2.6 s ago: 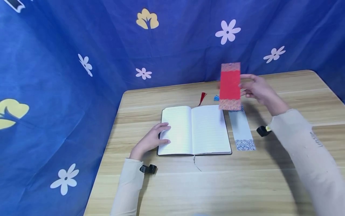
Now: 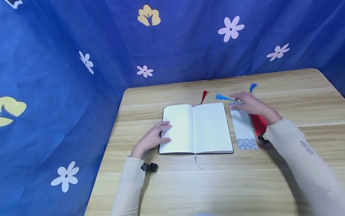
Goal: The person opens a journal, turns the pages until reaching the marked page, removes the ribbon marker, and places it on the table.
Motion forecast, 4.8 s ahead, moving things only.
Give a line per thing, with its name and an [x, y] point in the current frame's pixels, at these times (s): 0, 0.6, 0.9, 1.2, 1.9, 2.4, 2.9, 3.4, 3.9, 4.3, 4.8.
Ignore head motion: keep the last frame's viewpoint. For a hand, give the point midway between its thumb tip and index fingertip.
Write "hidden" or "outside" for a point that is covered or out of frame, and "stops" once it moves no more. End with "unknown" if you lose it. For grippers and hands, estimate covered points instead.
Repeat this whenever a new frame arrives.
right hand: [222, 101] [208, 107] [209, 107] [210, 107] [193, 119] [178, 136] [177, 137] [195, 111] [204, 109] [208, 106] [202, 110]

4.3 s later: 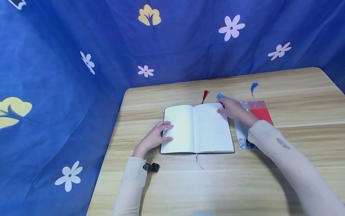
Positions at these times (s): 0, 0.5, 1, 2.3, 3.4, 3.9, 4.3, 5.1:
left hand: [164, 133] [162, 132] [153, 123] [165, 134] unknown
right hand: [209, 106] [203, 109] [183, 128] [204, 110] [210, 107] [207, 108] [208, 108] [207, 115]

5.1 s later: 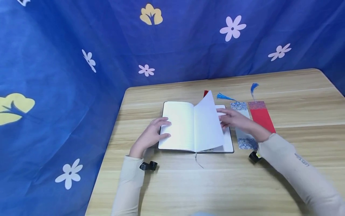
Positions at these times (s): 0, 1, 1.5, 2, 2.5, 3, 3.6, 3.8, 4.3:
cream bookmark with red tassel: hidden [203, 125] [203, 125] [203, 128] [203, 128] [201, 127] [231, 95] [250, 86] [278, 98]
right hand: [208, 115] [178, 140] [199, 117] [199, 113] [199, 113] [199, 118] [231, 89] [249, 81] [278, 92]

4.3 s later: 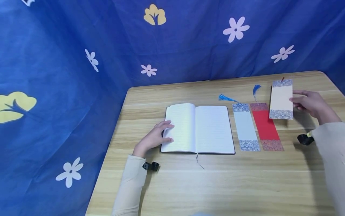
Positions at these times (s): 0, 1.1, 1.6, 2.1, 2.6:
black journal with lined pages: [196, 129] [196, 129] [196, 129] [198, 128] [214, 126]
cream bookmark with red tassel: [281, 100] [290, 122] stops
right hand: [281, 94] [288, 120] [292, 117] [291, 117] [282, 118]

